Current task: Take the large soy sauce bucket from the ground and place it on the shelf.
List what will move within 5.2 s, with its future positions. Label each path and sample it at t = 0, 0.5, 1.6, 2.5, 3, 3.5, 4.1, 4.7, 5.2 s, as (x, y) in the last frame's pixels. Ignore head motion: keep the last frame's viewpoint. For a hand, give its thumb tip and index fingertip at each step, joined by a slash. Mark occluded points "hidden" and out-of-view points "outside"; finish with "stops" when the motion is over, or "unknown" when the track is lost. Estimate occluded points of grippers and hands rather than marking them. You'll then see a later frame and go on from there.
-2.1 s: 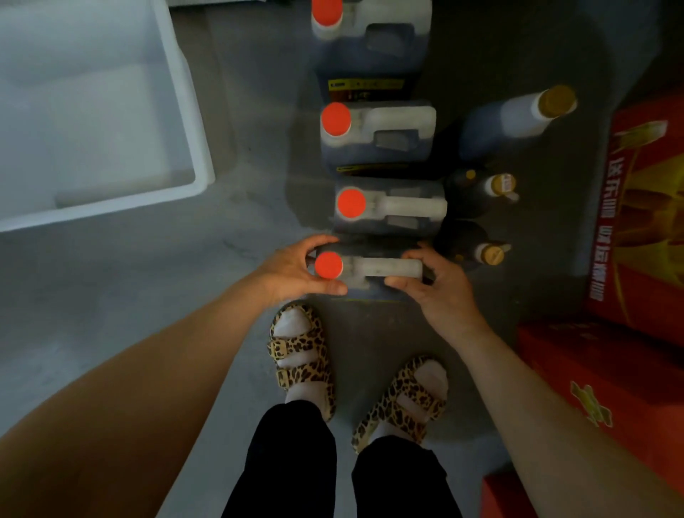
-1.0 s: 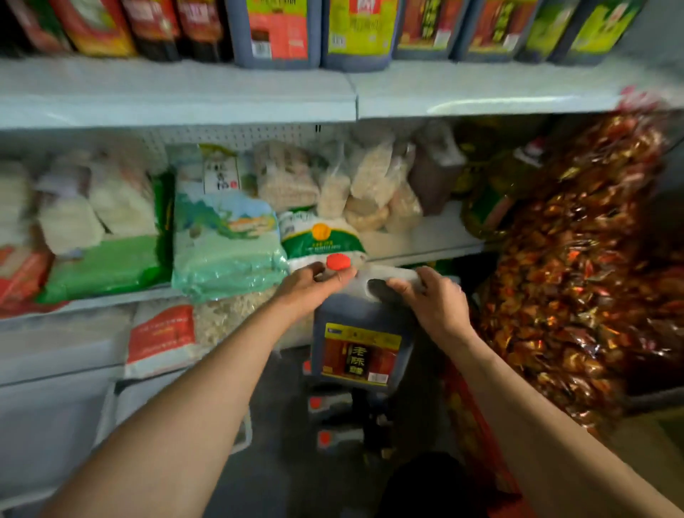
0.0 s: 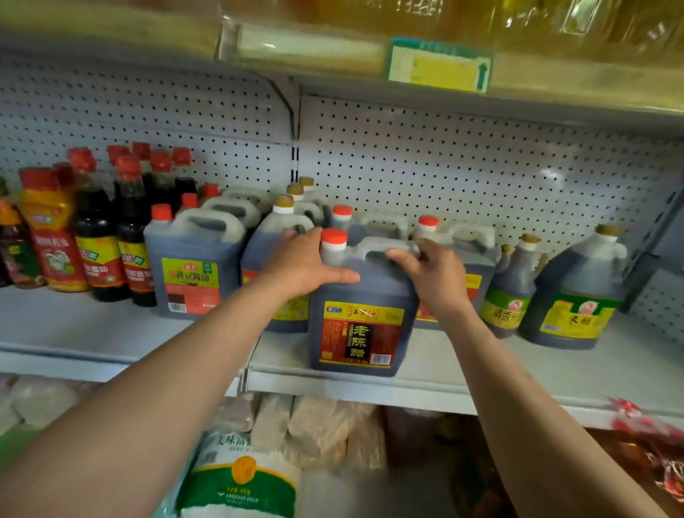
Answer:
red-capped dark vinegar jug: (361, 312) (367, 304) (372, 231) stops
left hand: (359, 278)/(332, 242) (354, 302)/(343, 226) (329, 319)/(305, 257) outside outside outside outside outside outside
right hand: (387, 245)/(411, 264) (375, 296)/(393, 234) (384, 326)/(415, 281) outside outside outside outside outside outside

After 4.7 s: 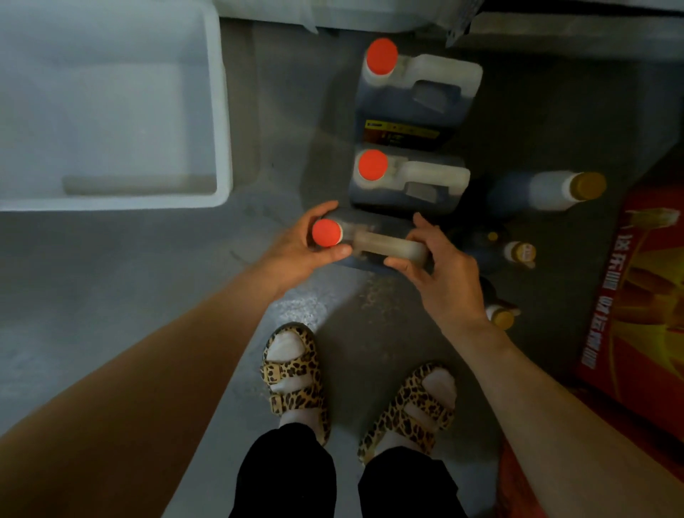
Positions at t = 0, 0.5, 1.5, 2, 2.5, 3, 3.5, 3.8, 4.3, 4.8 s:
red-capped dark vinegar jug: (369, 245) (384, 282) hidden hidden hidden hidden hidden hidden hidden hidden
left hand: (344, 254)/(334, 207) (365, 267)/(343, 215) unknown
right hand: (390, 260)/(403, 237) (438, 255)/(454, 222) unknown

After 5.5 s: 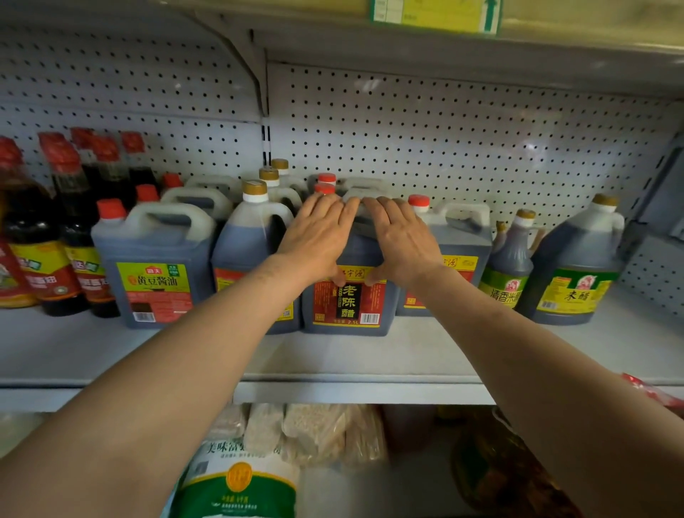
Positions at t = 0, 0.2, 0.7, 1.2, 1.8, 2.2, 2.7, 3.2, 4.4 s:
left hand: (346, 286)/(349, 194) (348, 284)/(352, 190) (320, 323)/(322, 274) outside/(215, 468) outside outside outside outside outside
right hand: (365, 283)/(372, 199) (363, 281)/(373, 192) (350, 326)/(375, 267) outside/(297, 468) outside outside outside outside outside

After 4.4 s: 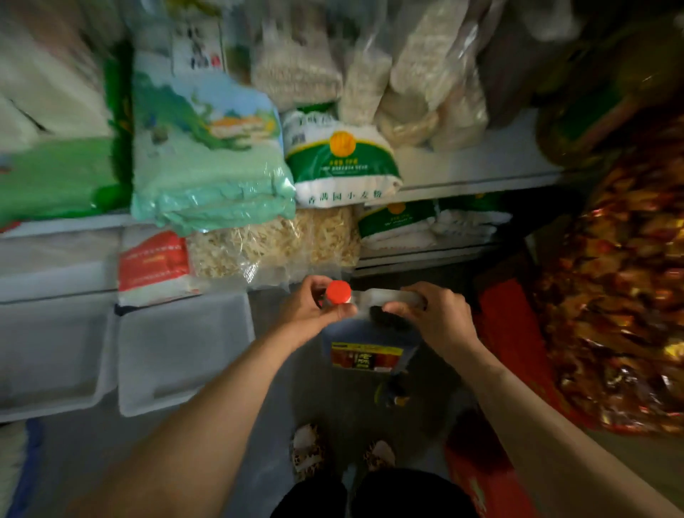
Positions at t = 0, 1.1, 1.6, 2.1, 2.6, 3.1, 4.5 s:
red-capped dark vinegar jug: (370, 331) outside outside outside outside outside outside

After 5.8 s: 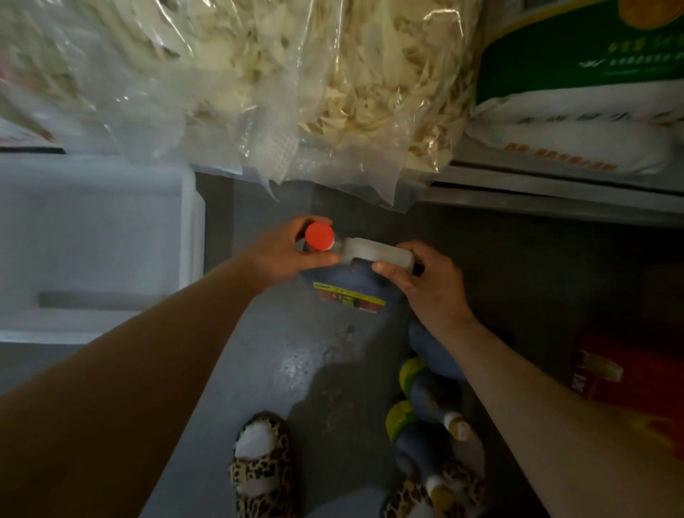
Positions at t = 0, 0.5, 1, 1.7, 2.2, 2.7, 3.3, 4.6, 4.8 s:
red-capped dark vinegar jug: (355, 273) (383, 335) hidden hidden hidden hidden hidden hidden hidden
left hand: (335, 262)/(329, 225) (343, 311)/(332, 255) unknown
right hand: (375, 262)/(388, 258) (433, 302)/(450, 279) unknown

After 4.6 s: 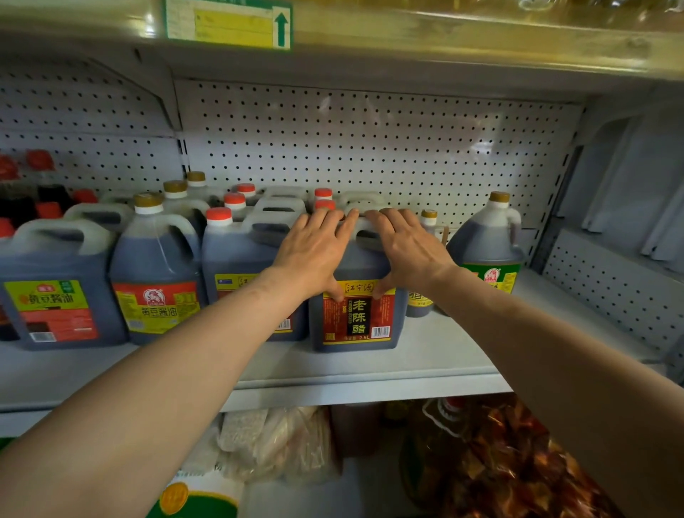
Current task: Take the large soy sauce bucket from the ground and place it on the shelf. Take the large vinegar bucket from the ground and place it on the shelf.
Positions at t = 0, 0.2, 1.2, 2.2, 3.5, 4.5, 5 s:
left hand: (345, 299)/(351, 204) (341, 289)/(349, 200) (321, 300)/(325, 198) outside outside outside outside
right hand: (371, 297)/(370, 213) (369, 289)/(368, 208) (366, 307)/(381, 219) outside outside outside outside

